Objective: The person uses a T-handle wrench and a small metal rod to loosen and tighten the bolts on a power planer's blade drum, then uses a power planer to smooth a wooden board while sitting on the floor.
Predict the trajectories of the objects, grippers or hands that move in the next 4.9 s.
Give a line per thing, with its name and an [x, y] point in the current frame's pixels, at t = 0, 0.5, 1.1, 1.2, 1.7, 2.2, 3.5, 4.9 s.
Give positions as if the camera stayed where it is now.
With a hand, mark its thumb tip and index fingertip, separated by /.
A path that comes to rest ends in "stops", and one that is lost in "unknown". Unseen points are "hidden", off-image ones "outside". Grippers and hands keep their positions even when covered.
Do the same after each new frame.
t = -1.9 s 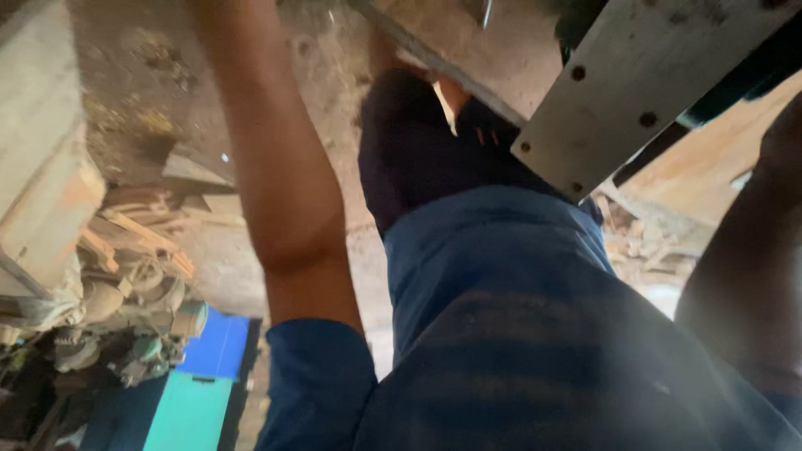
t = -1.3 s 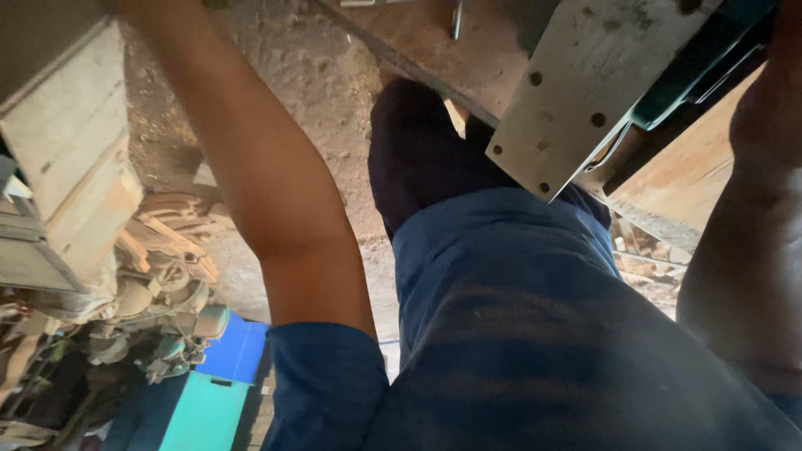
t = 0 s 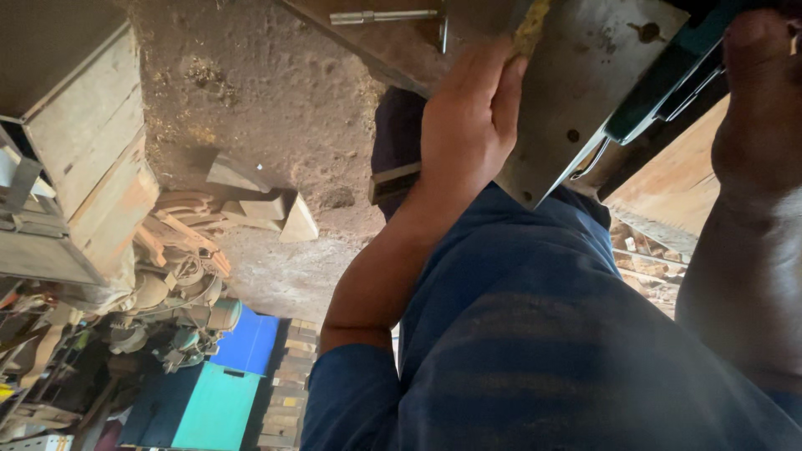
teal power planer: [608, 69] [605, 71] [601, 82] [600, 77] [597, 77] [619, 76] [627, 97] [638, 66]
yellow try square with dark handle: [516, 50] [519, 51] [510, 55] [510, 43] [521, 52] [605, 72] hidden outside
metal T-handle wrench: [411, 16] [411, 16] [411, 16] [411, 16] [411, 16] [411, 16] [411, 16] outside
left hand: [520, 65]/[515, 46] [521, 64]/[514, 46] [511, 72]/[497, 20] [509, 63]/outside [518, 70]/[519, 8] [564, 127]/[573, 69] outside outside/[559, 19]
right hand: [756, 50]/[720, 51] [746, 57]/[718, 53] [746, 54]/[726, 41] [749, 54]/[730, 32] [730, 84]/[719, 58] [724, 80]/[736, 47] [722, 83]/[744, 52] [722, 86]/[741, 63]

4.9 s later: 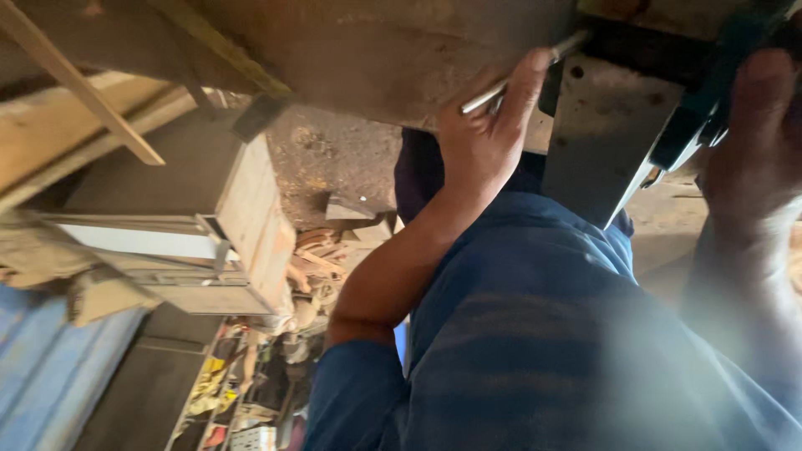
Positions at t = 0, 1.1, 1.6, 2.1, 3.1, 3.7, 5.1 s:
teal power planer: [639, 88] [629, 104] [634, 95] [638, 84] [640, 82] [647, 67] [628, 104]
metal T-handle wrench: [514, 81] [524, 112] [573, 125] [592, 129] [589, 131] [582, 131] [477, 62]
left hand: [539, 75]/[543, 79] [555, 95]/[536, 114] [575, 114]/[581, 147] [600, 121]/[631, 149] [593, 128]/[605, 156] [585, 110]/[634, 149] [435, 195]/[424, 163]
right hand: [733, 89]/[752, 59] [722, 82]/[762, 11] [751, 84]/outside [740, 90]/outside [735, 87]/outside [741, 83]/outside [734, 132]/[762, 115]

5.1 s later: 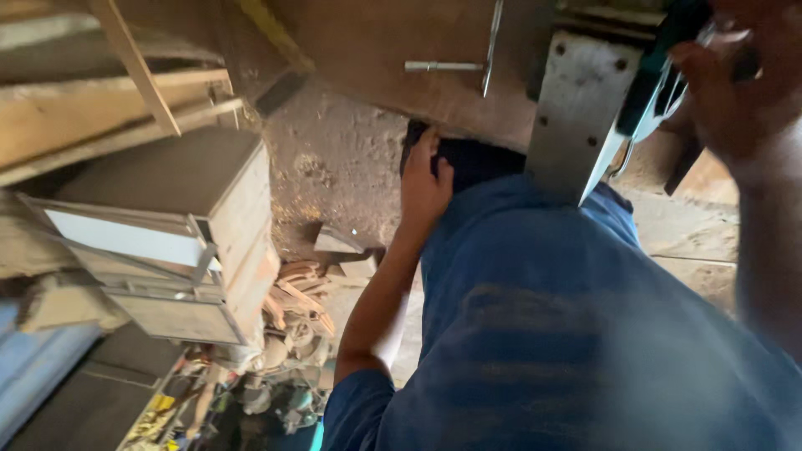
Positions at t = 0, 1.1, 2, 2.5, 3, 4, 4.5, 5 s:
teal power planer: [608, 69] [703, 80] [680, 38] [680, 38] [655, 50] [623, 47] [615, 50] [616, 53]
slotted silver planer blade: hidden outside outside outside [550, 98] outside [573, 4] outside
left hand: [443, 162]/[435, 131] [675, 94]/[722, 35] [473, 213]/[464, 194] [725, 228]/[771, 209] [541, 132]/[542, 92] [554, 51]/[558, 12] [561, 29]/[562, 5] [561, 27]/outside
right hand: [693, 74]/[711, 52] [789, 55]/outside outside outside [727, 78]/[770, 11] [700, 24]/[713, 5] [654, 46]/outside [653, 39]/outside

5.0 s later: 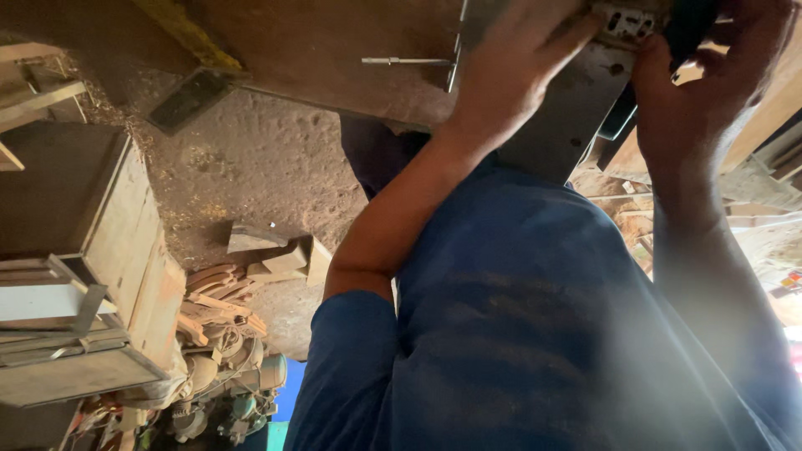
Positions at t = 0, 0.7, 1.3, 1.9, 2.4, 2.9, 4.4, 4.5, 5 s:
teal power planer: [601, 69] [612, 62] [612, 40] [597, 48] [587, 55] [583, 68] [578, 53] [581, 49] [584, 48]
slotted silver planer blade: [620, 23] [626, 9] [642, 13] [642, 13] [642, 13] [642, 13] hidden hidden hidden
dark metal drum cover plate: hidden hidden hidden hidden outside [580, 46] [590, 18] stops
left hand: [568, 46]/[599, 15] [573, 56]/[604, 12] [534, 38]/outside unknown
right hand: [661, 71]/[732, 3] [669, 55]/[715, 11] [677, 62]/[693, 41] [657, 72]/[678, 45] [653, 84]/[705, 45] [644, 74]/[709, 38] [649, 70]/[694, 29] [657, 66]/[691, 32] [653, 64]/[701, 24]

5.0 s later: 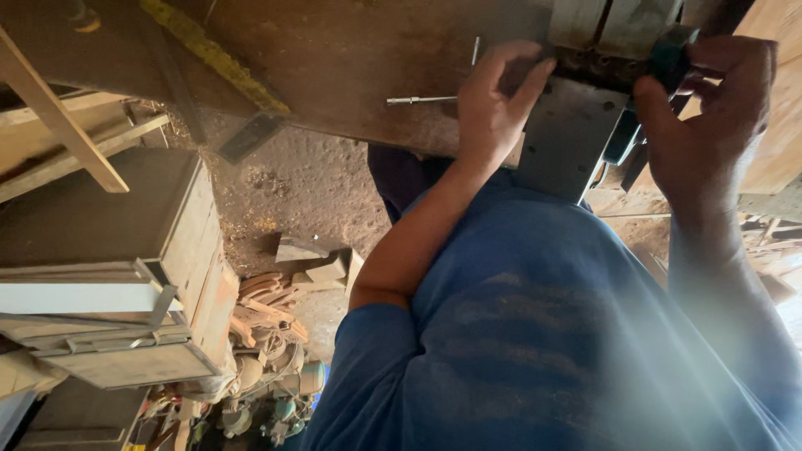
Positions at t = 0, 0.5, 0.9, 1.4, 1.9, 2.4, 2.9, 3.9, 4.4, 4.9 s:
teal power planer: [599, 85] [599, 85] [594, 90] [594, 94] [588, 104] [589, 109] [592, 116] [593, 127] [599, 117] [602, 112]
right hand: [658, 103]/[697, 71] [658, 109]/[700, 73] [655, 97]/[697, 71] [655, 106]/[695, 65] [657, 104]/[687, 69] [664, 89]/[695, 63] [673, 85]/[675, 78] [665, 102]/[721, 67] [653, 120]/[703, 93] [643, 111]/[690, 92]

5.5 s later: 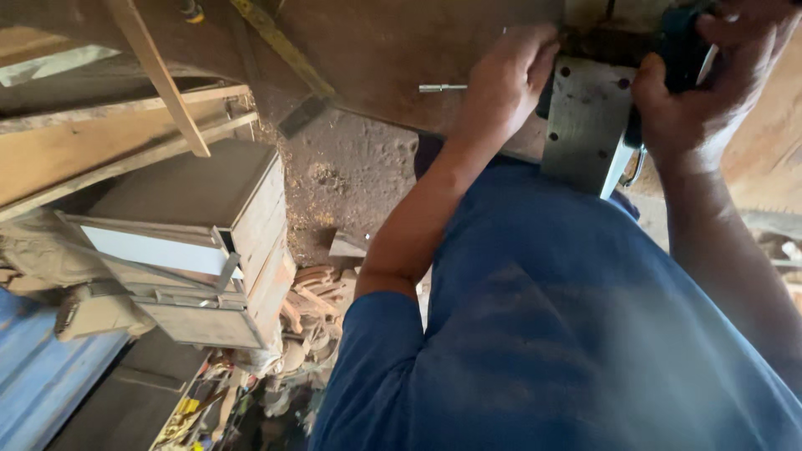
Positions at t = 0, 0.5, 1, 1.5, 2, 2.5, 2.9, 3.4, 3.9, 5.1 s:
left hand: [555, 49]/[553, 26] [561, 50]/[563, 40] [562, 53]/[553, 51] [566, 63]/[561, 36] [562, 51]/[558, 30] [564, 58]/[545, 30] [564, 58]/[555, 47] [554, 65]/[565, 42] [563, 50]/[554, 34] [554, 55]/[549, 28]
right hand: [661, 75]/[706, 44] [656, 77]/[694, 47] [658, 75]/[702, 45] [658, 73]/[718, 25] [659, 74]/[704, 44] [660, 78]/[703, 49] [659, 77]/[708, 41] [662, 68]/[715, 27] [666, 75]/[714, 37] [659, 71]/[706, 43]

